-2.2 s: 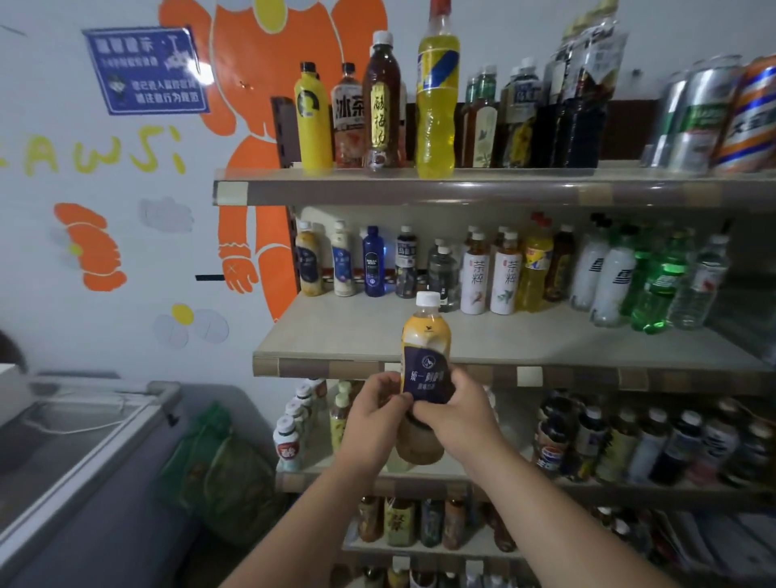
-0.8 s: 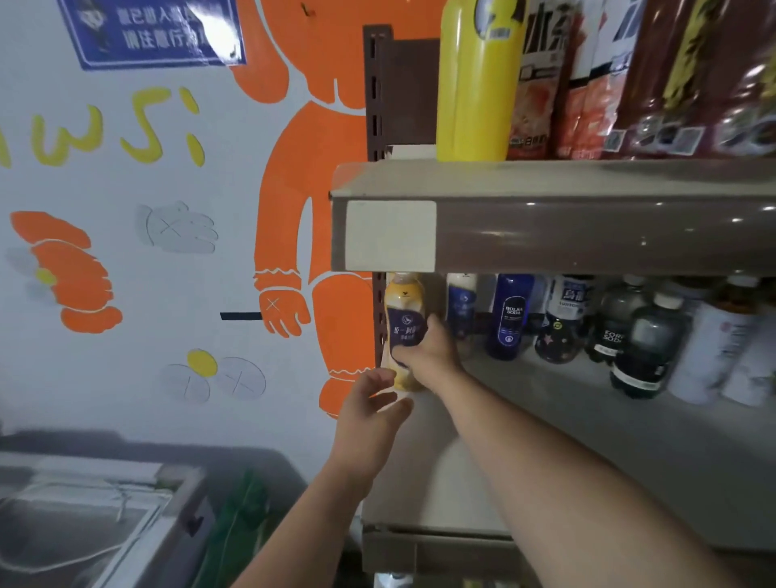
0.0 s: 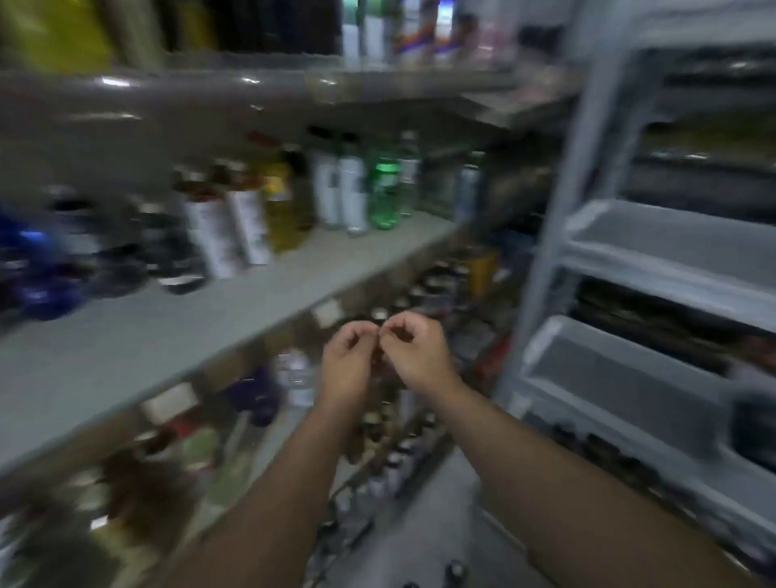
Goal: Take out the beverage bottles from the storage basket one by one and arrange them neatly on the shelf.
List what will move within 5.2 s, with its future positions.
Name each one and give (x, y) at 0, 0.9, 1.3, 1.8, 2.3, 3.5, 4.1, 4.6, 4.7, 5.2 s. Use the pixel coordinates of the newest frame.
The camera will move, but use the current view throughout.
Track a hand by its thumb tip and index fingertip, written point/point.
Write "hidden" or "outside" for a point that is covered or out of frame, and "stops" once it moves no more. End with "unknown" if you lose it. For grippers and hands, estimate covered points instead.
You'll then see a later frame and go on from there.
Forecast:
yellow latte bottle with navy label: hidden outside outside outside (544, 357) outside outside stops
left hand: (374, 339)/(384, 339) outside outside outside (545, 353)/(538, 342) outside (102, 336)/(112, 331) (632, 406)/(645, 403) (692, 426)/(706, 425) (740, 436)/(757, 434)
right hand: (381, 339)/(380, 340) outside outside outside (547, 372)/(538, 360) outside (79, 326)/(85, 323) (650, 396)/(659, 406) (714, 427)/(728, 435) (752, 442)/outside

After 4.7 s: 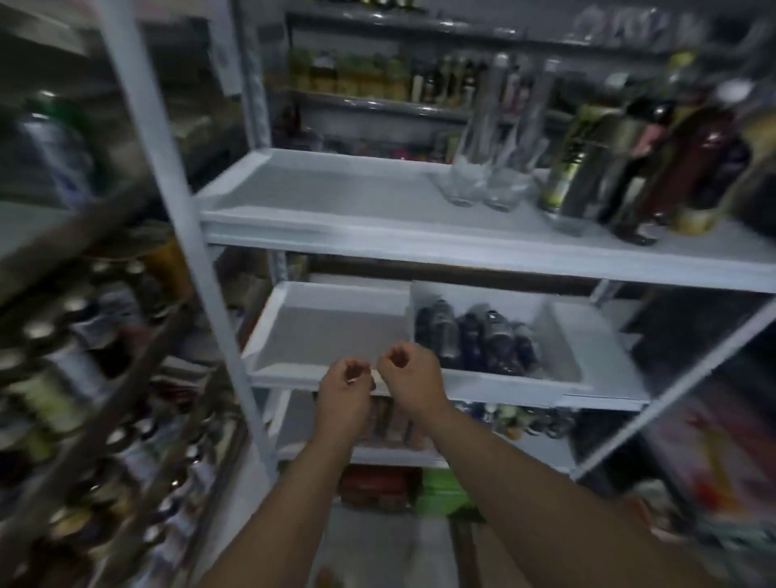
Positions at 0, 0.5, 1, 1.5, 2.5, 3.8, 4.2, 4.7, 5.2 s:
oolong tea bottle with white cap: (445, 333) (444, 330) (358, 315) outside hidden hidden hidden hidden hidden
oolong tea bottle with white cap: (500, 342) (500, 342) (500, 342) (500, 342) (500, 342) (500, 342) (500, 342) (496, 336) (293, 336)
left hand: (365, 375)/(372, 372) (408, 355)/(415, 348) (317, 316)/(302, 303) outside unknown
right hand: (381, 366)/(388, 373) (425, 344)/(454, 337) (337, 319)/(345, 324) outside unknown

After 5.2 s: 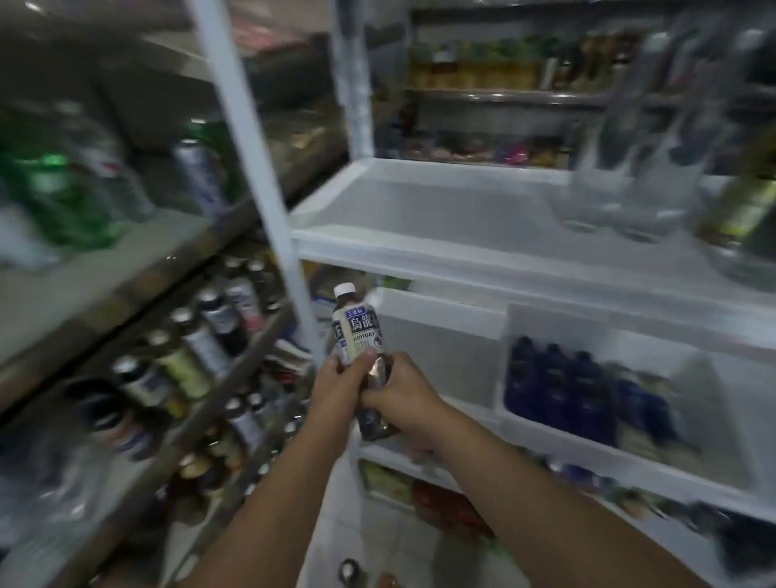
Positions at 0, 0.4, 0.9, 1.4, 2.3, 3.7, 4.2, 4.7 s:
oolong tea bottle with white cap: (363, 360) outside outside outside hidden hidden hidden hidden
blue soda bottle: (554, 386) (554, 386) (554, 386) (554, 386) (554, 386) (554, 387) (523, 372) (104, 370)
left hand: (372, 352)/(371, 348) outside outside outside (257, 373)/(258, 368) (497, 376)/(506, 369) (504, 406)/(486, 364) (178, 396)/(148, 346)
right hand: (358, 401)/(366, 373) outside outside outside (266, 371)/(253, 372) (536, 354)/(550, 357) (509, 370)/(511, 342) (79, 337)/(93, 285)

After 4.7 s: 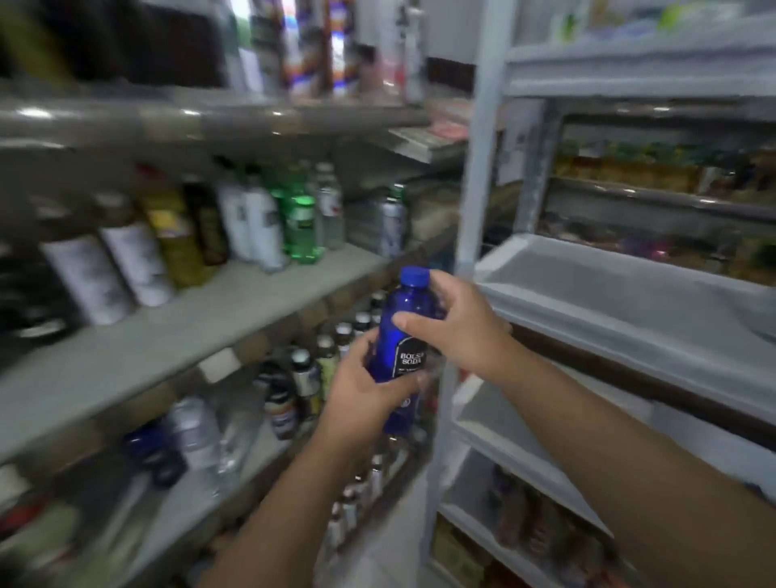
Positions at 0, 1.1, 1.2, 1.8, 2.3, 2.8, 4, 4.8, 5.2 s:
blue soda bottle: (406, 349) outside outside outside outside stops
blue soda bottle: (672, 481) (672, 481) (672, 481) (672, 481) (672, 481) (672, 481) (682, 451) (256, 352) outside
left hand: (423, 384)/(403, 342) outside outside outside outside (507, 409)/(513, 406) (643, 456)/(655, 450) (264, 348)/(254, 336) outside
right hand: (392, 324)/(399, 292) outside outside outside outside (514, 406)/(522, 405) (666, 438)/(671, 451) (242, 425)/(243, 384) outside

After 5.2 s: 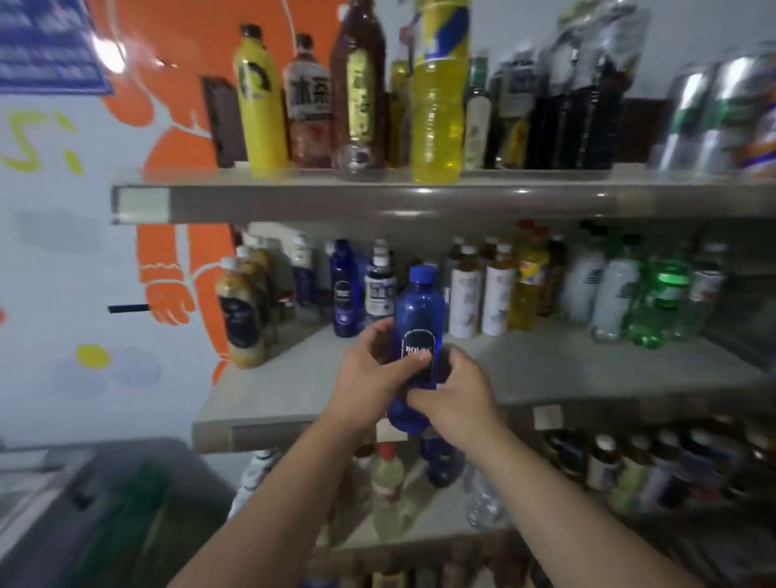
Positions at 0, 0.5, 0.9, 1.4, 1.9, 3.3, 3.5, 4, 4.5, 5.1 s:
blue soda bottle: (416, 349) (328, 308) (331, 299) (328, 286) stops
blue soda bottle: hidden hidden hidden hidden hidden hidden outside (730, 493) (359, 341) (333, 317)
left hand: (426, 358)/(410, 329) (307, 339)/(304, 326) (309, 330)/(312, 321) (323, 324)/(329, 319) (704, 502)/(721, 495) outside outside (732, 502)/(692, 462) (369, 353)/(361, 326) (296, 347)/(293, 335)
right hand: (397, 391)/(415, 360) (322, 337)/(340, 322) (333, 325)/(347, 310) (335, 316)/(336, 309) (726, 484)/(732, 489) unknown

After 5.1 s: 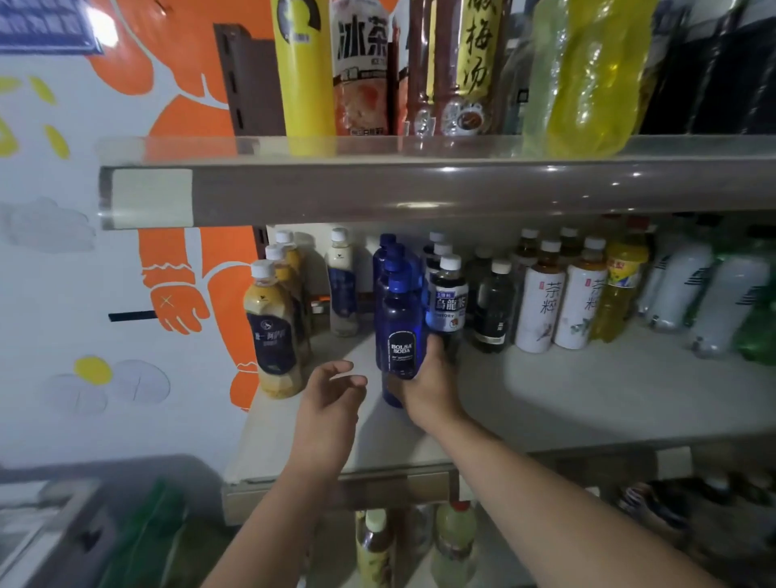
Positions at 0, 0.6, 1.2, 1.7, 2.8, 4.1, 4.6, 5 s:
cream latte bottle with blue label: hidden hidden hidden hidden outside (334, 305) (334, 297) (349, 328)
left hand: (357, 383)/(354, 368) (634, 438)/(655, 431) unknown
right hand: (380, 378)/(406, 340) (666, 457)/(662, 453) unknown

